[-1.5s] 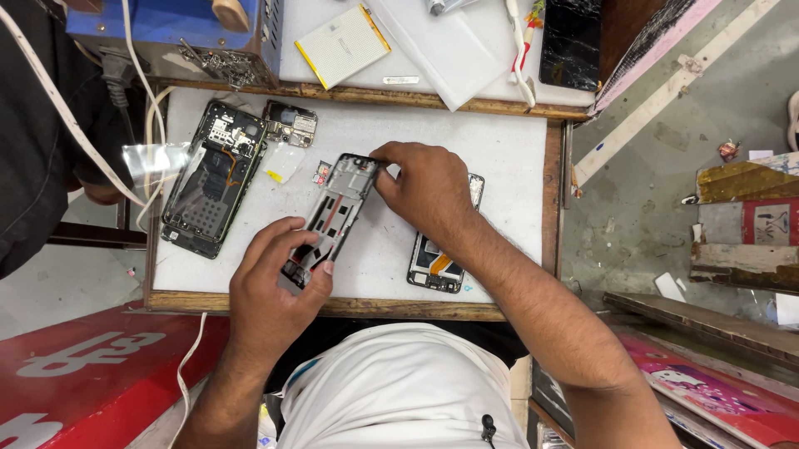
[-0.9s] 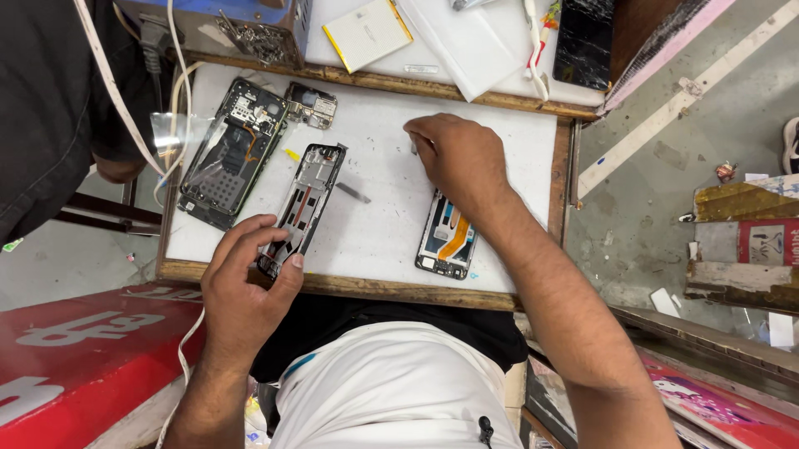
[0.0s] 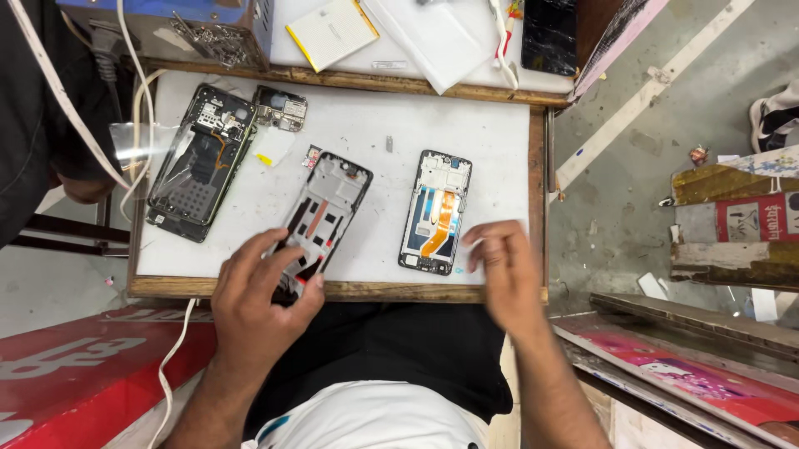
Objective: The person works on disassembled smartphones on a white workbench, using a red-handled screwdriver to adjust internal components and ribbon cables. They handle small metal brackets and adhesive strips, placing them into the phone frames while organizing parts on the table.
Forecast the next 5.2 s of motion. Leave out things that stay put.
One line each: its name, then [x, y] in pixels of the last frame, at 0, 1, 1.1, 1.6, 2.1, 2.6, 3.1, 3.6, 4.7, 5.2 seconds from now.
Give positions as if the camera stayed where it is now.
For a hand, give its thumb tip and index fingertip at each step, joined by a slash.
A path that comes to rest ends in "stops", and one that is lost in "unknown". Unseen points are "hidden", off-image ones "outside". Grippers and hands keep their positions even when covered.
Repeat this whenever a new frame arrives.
phone midframe with red trim and copper strip: [317, 224] [253, 183] [253, 189] [262, 184] stops
left hand: [315, 279]/[296, 250] [284, 233]/[257, 216] [293, 236]/[265, 218] [422, 278]/[419, 248] [427, 251]/[433, 224] [444, 232]/[455, 207] [446, 232]/[453, 198] [375, 245]/[392, 273] [328, 233]/[324, 226] [386, 281]/[386, 277]
right hand: [487, 237]/[475, 245] [507, 236]/[498, 248] [505, 236]/[495, 254] [488, 237]/[491, 238] [496, 234]/[496, 256] [500, 218]/[496, 228] [524, 231]/[487, 219] [383, 314]/[375, 253] [500, 222]/[495, 226] [499, 220]/[494, 224]

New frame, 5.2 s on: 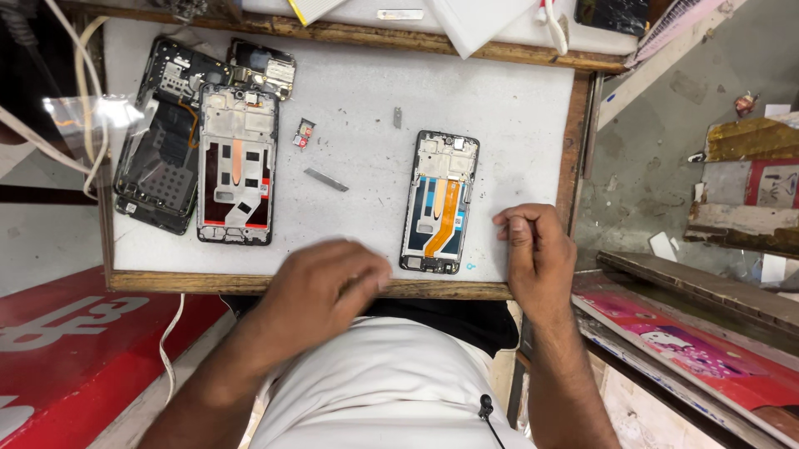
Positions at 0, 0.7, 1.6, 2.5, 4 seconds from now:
left hand: [381, 288]/[381, 281] outside [366, 208]/[357, 207] [371, 260]/[370, 251] [271, 204]/[219, 140]
right hand: [515, 215]/[509, 218] [502, 215]/[498, 209] [501, 221]/[504, 217] [498, 221]/[494, 203] [493, 230]/[501, 230]

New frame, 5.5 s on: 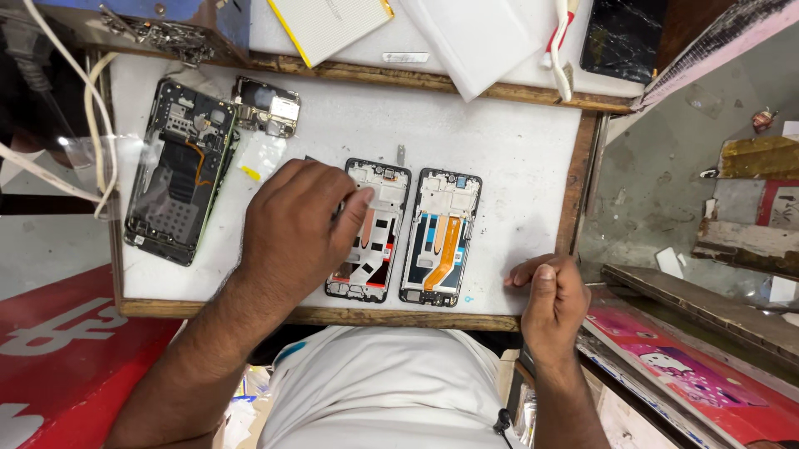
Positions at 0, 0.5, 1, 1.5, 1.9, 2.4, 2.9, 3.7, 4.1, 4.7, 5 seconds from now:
short grey metal blade piece: [401, 155] [401, 155] [406, 143] [411, 131] [413, 134] [398, 130] hidden hidden hidden hidden hidden
left hand: [365, 194]/[348, 195] [250, 164]/[240, 160] [381, 156]/[401, 153] [386, 136]/[392, 124] [395, 134]/[391, 127] [394, 131]/[387, 123] [436, 172]/[446, 162] [453, 185]/[462, 169] [455, 186]/[461, 171] [456, 199]/[455, 183] [446, 182]/[458, 171]
right hand: [545, 265]/[533, 277] [545, 255]/[534, 262] [500, 244]/[504, 229] [497, 238]/[496, 225] [433, 158]/[440, 134] [408, 128]/[415, 124] [465, 228]/[472, 198] [453, 231]/[467, 195] stops

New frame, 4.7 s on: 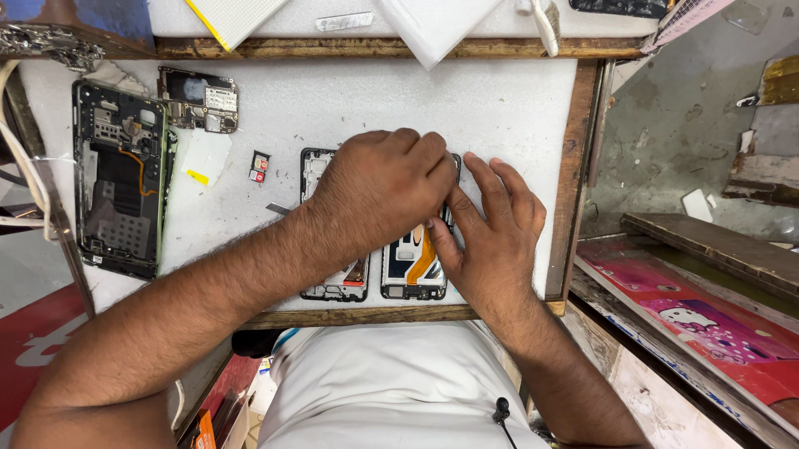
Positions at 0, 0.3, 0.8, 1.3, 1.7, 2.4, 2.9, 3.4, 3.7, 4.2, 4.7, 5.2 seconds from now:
small blue square adhesive film: [437, 162] [437, 162] [437, 162] [437, 162] [437, 162] [437, 162] [437, 162] [438, 165] hidden hidden hidden [241, 241]
left hand: [430, 185]/[425, 169] [419, 165]/[430, 151] [418, 160]/[432, 146] [426, 156]/[434, 146] [430, 159]/[426, 153] [418, 159]/[432, 146] [427, 157]/[432, 148] [436, 160]/[433, 150] [422, 168]/[431, 154] [307, 162]/[306, 148] [239, 237]/[233, 224] [205, 240]/[202, 228]

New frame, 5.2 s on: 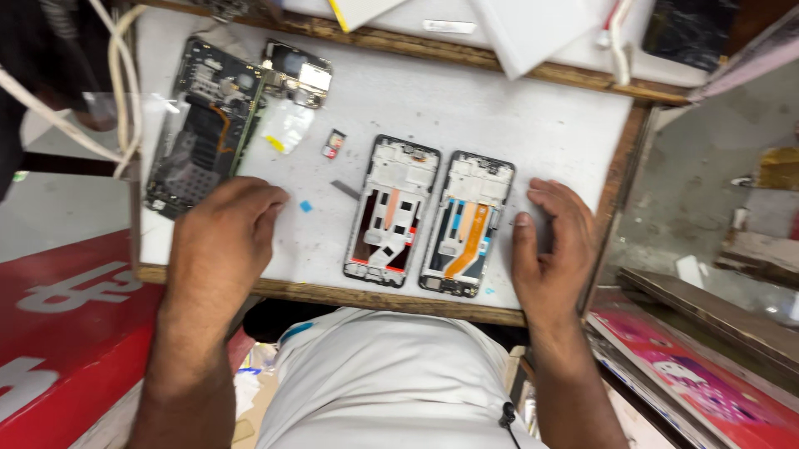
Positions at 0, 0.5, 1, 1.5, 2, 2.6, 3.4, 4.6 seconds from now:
phone midframe with red trim and copper strip: [392, 211] [392, 211] [392, 211] [392, 211] [392, 211] [392, 211] [392, 211] [409, 275]
long thin grey metal blade: [346, 190] [346, 190] [346, 190] [346, 190] [346, 190] [352, 199] hidden [357, 242]
left hand: [276, 201]/[276, 189] [283, 198]/[260, 200] [226, 175]/[210, 171] [178, 190]/[164, 177] [316, 205]/[326, 183] [337, 210]/[328, 200] [345, 219]/[333, 212] [350, 249]/[355, 237]
right hand: [526, 214]/[534, 196] [547, 213]/[535, 225] [534, 215]/[532, 206] [545, 206]/[541, 214] [530, 211]/[537, 194] [535, 213]/[538, 196] [430, 211]/[435, 142] [444, 248]/[459, 186]

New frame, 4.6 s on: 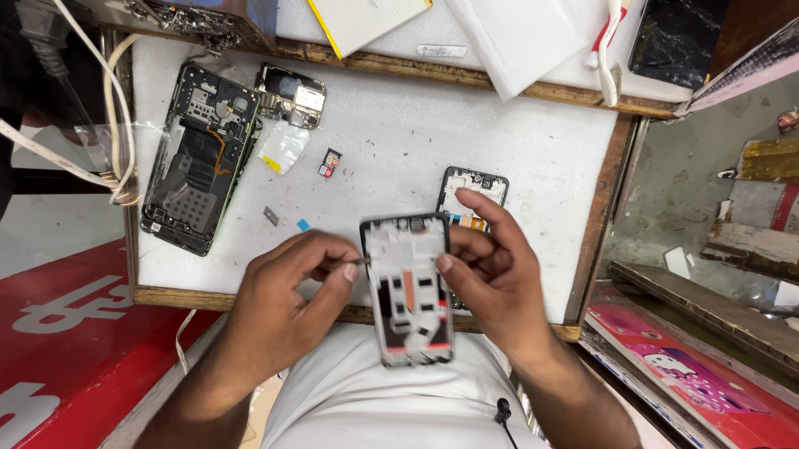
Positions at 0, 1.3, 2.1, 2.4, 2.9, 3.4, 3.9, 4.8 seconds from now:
phone midframe with red trim and copper strip: [409, 291] [444, 355] stops
long thin grey metal blade: [357, 261] [445, 287] [444, 292] stops
left hand: [350, 268]/[355, 256] [419, 298]/[437, 278] [429, 291]/[437, 283] [430, 288]/[432, 289] [434, 296]/[435, 288] [433, 297]/[441, 282] [436, 294]/[440, 285] [435, 288]/[440, 282]
right hand: [443, 264]/[457, 201] [451, 312]/[440, 275] [451, 310]/[440, 292] [450, 310]/[442, 302] [452, 312]/[441, 304] [461, 312]/[449, 289] [455, 312]/[445, 287] [454, 309]/[448, 304]

